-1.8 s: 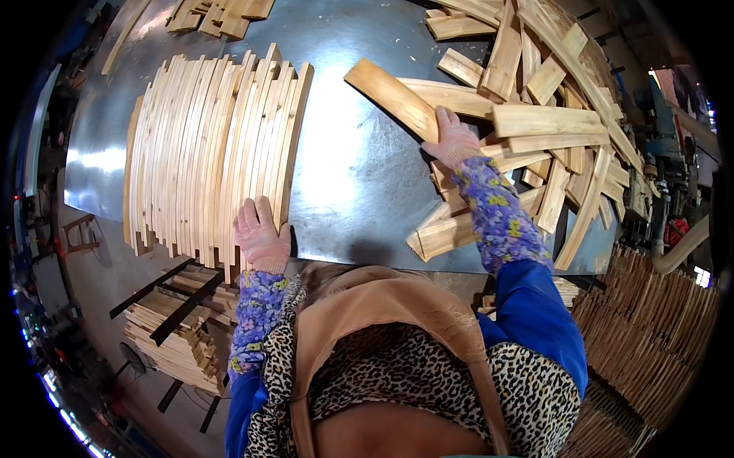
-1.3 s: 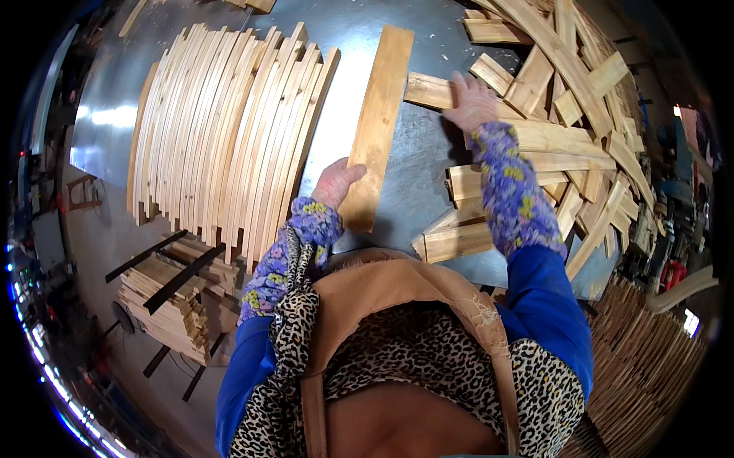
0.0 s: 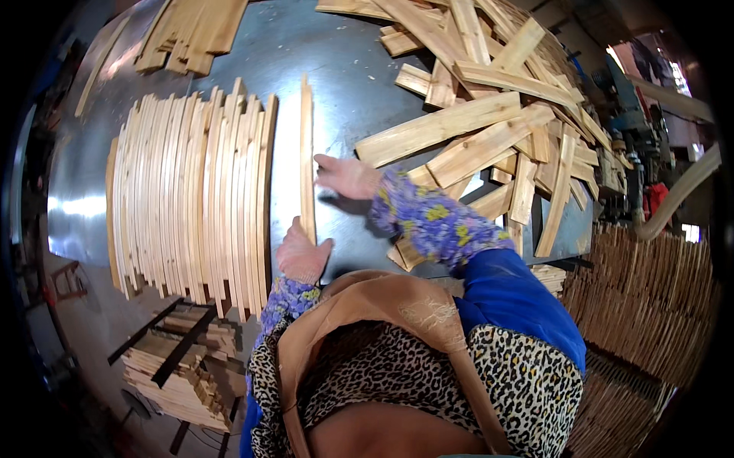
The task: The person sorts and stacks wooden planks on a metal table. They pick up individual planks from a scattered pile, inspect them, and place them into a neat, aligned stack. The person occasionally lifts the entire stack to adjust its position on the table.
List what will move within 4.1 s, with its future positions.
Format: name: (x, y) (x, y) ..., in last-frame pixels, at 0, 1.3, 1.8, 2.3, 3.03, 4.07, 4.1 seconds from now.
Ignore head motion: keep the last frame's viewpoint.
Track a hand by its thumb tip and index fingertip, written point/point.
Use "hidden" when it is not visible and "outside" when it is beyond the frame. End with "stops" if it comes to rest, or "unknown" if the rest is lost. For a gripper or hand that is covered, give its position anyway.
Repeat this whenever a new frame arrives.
golden wooden plank: (304, 160) (251, 108) (228, 10) (273, 8) stops
pale wooden plank: (310, 160) (230, 85) (203, 2) outside stops
pale wooden plank: (438, 129) (284, 133) (269, 152) (269, 152) (269, 152) hidden hidden
knotty wooden plank: (516, 82) (516, 82) (516, 82) (419, 63) (361, 99) (284, 158) (284, 158)
wide wooden plank: hidden (418, 28) (418, 28) (418, 28) (418, 28) (453, 61) (452, 63)
left hand: (328, 240)/(294, 220) (262, 163)/(248, 150) (213, 27)/(199, 25) (387, 111)/(377, 104) (284, 233)/(257, 218) (295, 214)/(275, 183) (303, 209)/(284, 177)
right hand: (326, 190)/(324, 172) (277, 184)/(274, 176) (319, 147)/(306, 147) (388, 128)/(397, 127) (353, 156)/(361, 153) (457, 134)/(479, 122) (452, 137)/(471, 126)

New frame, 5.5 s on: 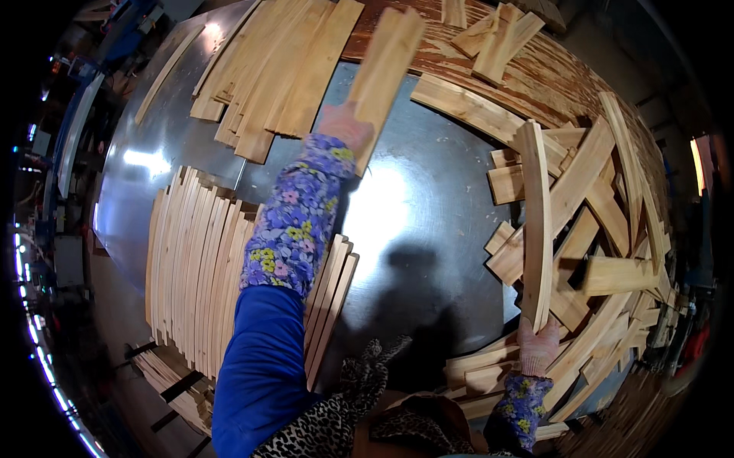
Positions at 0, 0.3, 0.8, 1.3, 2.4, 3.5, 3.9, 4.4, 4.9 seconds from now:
wide wooden plank: (380, 89) (341, 64) (349, 73) stops
pale wooden plank: (536, 223) (535, 223) (487, 252) (343, 297) (353, 277) hidden hidden hidden hidden
yellowish wooden plank: (623, 275) (623, 275) (623, 275) (623, 275) (401, 279) (347, 305) hidden hidden hidden
pale wooden plank: hidden hidden (582, 338) (582, 338) (464, 302) (362, 307) hidden hidden hidden
wide grained wooden plank: hidden hidden hidden hidden (536, 285) (562, 336) (510, 318) (366, 304) (365, 303)
pale wooden plank: hidden hidden hidden hidden (503, 356) (458, 376) (360, 305) (355, 299) hidden
long wooden plank: hidden hidden hidden hidden (513, 291) (513, 291) (513, 291) (513, 291) (537, 267)
left hand: (362, 125)/(349, 104) (327, 109)/(325, 92) (371, 237)/(370, 198) (380, 342)/(376, 319) (385, 302)/(391, 280) (428, 397)/(408, 377) (346, 382)/(334, 359) (349, 383)/(334, 362) (342, 380)/(330, 364)
right hand: (524, 320)/(543, 312) (526, 322)/(543, 312) (478, 348)/(483, 333) (497, 290)/(513, 281) (433, 347)/(464, 306) (562, 385)/(560, 333) (508, 382)/(511, 333) (443, 320)/(448, 292) (573, 315)/(579, 299)

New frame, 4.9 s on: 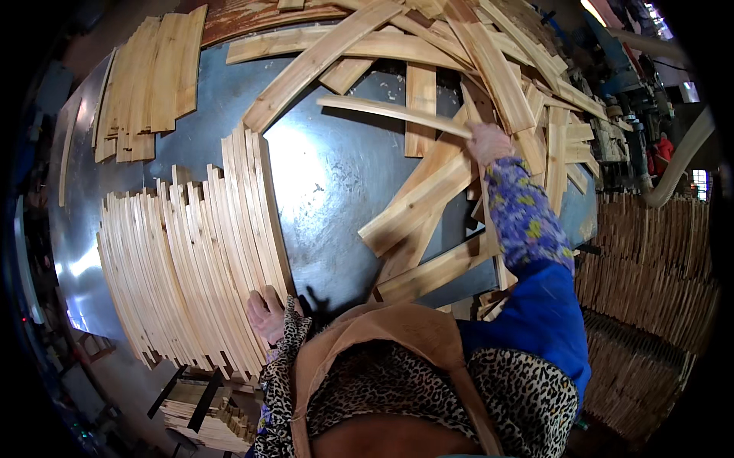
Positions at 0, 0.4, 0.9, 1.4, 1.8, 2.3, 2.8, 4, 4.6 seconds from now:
long wooden plank: (398, 113) (287, 184) (288, 216) (288, 216) hidden hidden hidden hidden hidden
long knotty wooden plank: (318, 61) (318, 61) (337, 29) (259, 64) (289, 188) (303, 218) (308, 238) hidden hidden
wide wooden plank: (493, 69) (493, 69) (400, 19) (443, 33) (347, 122) (275, 209) hidden hidden hidden
knotty wooden plank: (419, 203) (419, 203) (419, 203) (419, 203) (419, 203) (428, 207) (399, 146) (302, 230) (315, 241)
pale wooden plank: hidden hidden hidden hidden hidden hidden hidden (499, 223) (461, 196)
left hand: (290, 302)/(267, 287) (302, 231)/(275, 209) (295, 101)/(280, 77) (236, 115)/(275, 116) (282, 247)/(301, 227) (308, 290)/(290, 262) (398, 225)/(386, 203) (326, 291)/(295, 271) (449, 248)/(433, 234)
right hand: (471, 142)/(470, 128) (295, 282)/(301, 273) (409, 66)/(406, 42) outside (279, 233)/(272, 224) (442, 211)/(425, 185) (391, 93)/(359, 93) (326, 275)/(325, 247) (465, 218)/(454, 194)

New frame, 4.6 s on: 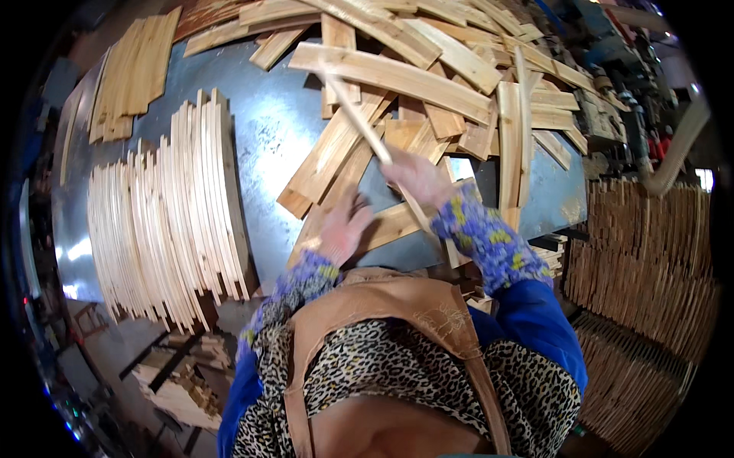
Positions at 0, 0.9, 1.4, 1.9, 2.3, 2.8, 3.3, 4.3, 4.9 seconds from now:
pale wooden plank: (376, 147) (243, 171) (241, 171) hidden hidden hidden hidden hidden hidden
pale wooden plank: (335, 143) (335, 143) (358, 121) (269, 176) (267, 175) (273, 171) (282, 171) (250, 156) (262, 162)
long wooden plank: (396, 221) (396, 221) (390, 226) (377, 151) (285, 165) (268, 168) (276, 160) (240, 151) (254, 153)
pale wooden plank: hidden hidden hidden hidden hidden (263, 64) (219, 47) (273, 140) (282, 155)
pale wooden plank: hidden hidden hidden hidden hidden (260, 68) (260, 68) (260, 68) (254, 33)
left hand: (367, 206)/(359, 194) (281, 178)/(255, 159) (333, 195)/(314, 158) (246, 257)/(277, 245) (279, 219)/(286, 201) (297, 252)/(261, 230) (299, 257)/(269, 236) (292, 230)/(256, 212) (303, 248)/(275, 228)
right hand: (383, 171)/(384, 152) (268, 225)/(270, 217) (398, 238)/(385, 215) (381, 174)/(381, 147) (292, 154)/(287, 159) (287, 196)/(288, 178) (268, 51)/(262, 27) (280, 171)/(298, 155) (258, 53)/(279, 45)

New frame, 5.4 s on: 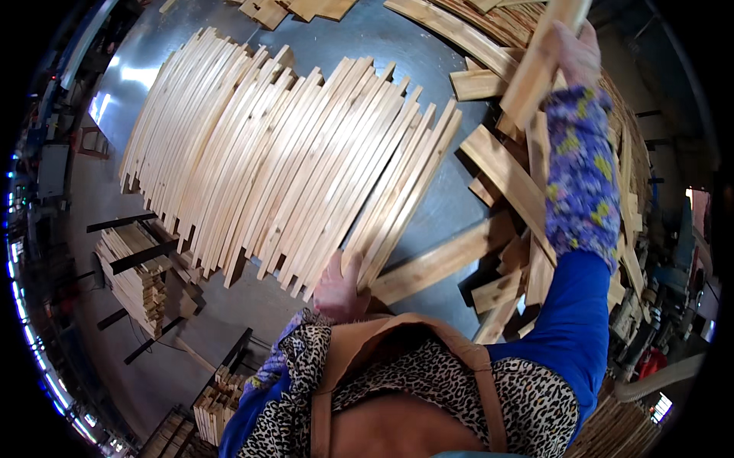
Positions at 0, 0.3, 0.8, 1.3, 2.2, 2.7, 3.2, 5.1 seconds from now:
stack of aligned wooden planks: (338, 177) (338, 177) (290, 203) (232, 157) (269, 149) (307, 153) (294, 152) (272, 136)
pale wooden plank: (546, 57) (464, 185) (402, 194) (312, 169) hidden hidden hidden hidden
wide pale wooden plank: hidden hidden hidden hidden hidden (236, 131) (136, 90) (132, 127)
left hand: (365, 289)/(357, 254) (365, 291)/(359, 260) (193, 234)/(173, 234) (145, 188)/(147, 180) (227, 119)/(228, 102) (230, 43)/(239, 44) (86, 159)/(102, 148) (203, 120)/(220, 117)
right hand: (557, 25)/(561, 19) (446, 211)/(473, 190) (410, 207)/(416, 194) (330, 157)/(328, 147) (411, 149)/(391, 151) (412, 162)/(414, 161) (415, 153)/(406, 150) (408, 111)/(409, 111)

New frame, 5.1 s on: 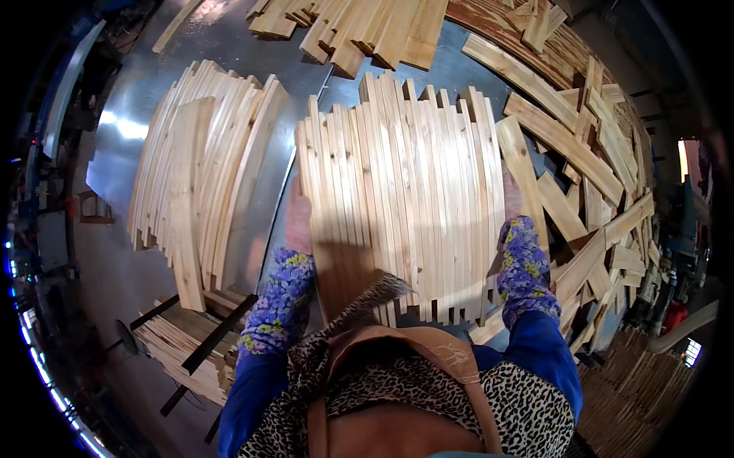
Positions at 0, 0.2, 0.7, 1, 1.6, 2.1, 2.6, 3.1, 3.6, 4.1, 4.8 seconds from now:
stack of aligned wooden planks: (404, 206) (408, 201) (428, 95) (398, 126) (338, 283) (341, 256) (320, 224) (269, 179) (278, 175) stops
wide pale wooden plank: (188, 200) (188, 200) (188, 200) (188, 200) (188, 200) (188, 200) (194, 140) (207, 157) (226, 180) (250, 207) (250, 207)
knotty wooden plank: hidden hidden hidden hidden (534, 288) (534, 288) (534, 288) (534, 288) (551, 285) (453, 212) (318, 186)
tan wooden plank: hidden hidden hidden hidden hidden hidden (553, 198) (553, 198) (553, 198) (553, 198) (452, 248)
left hand: (305, 187)/(319, 181) (303, 177)/(327, 170) (194, 104)/(242, 73) (195, 91)/(226, 56) (261, 248)/(269, 222) (251, 235)/(223, 197) (199, 202)/(174, 178) (249, 243)/(228, 206) (268, 223)/(250, 193) (410, 255)/(396, 226) (382, 228)/(377, 204)
right hand: (501, 166)/(493, 161) (508, 166)/(495, 163) (571, 124)/(539, 109) (620, 178)/(574, 132) (449, 297)/(436, 283) (421, 293)/(423, 272) (392, 259)/(406, 244) (287, 217)/(325, 209) (519, 273)/(524, 281) (478, 245)/(485, 233) (454, 221)/(454, 213)

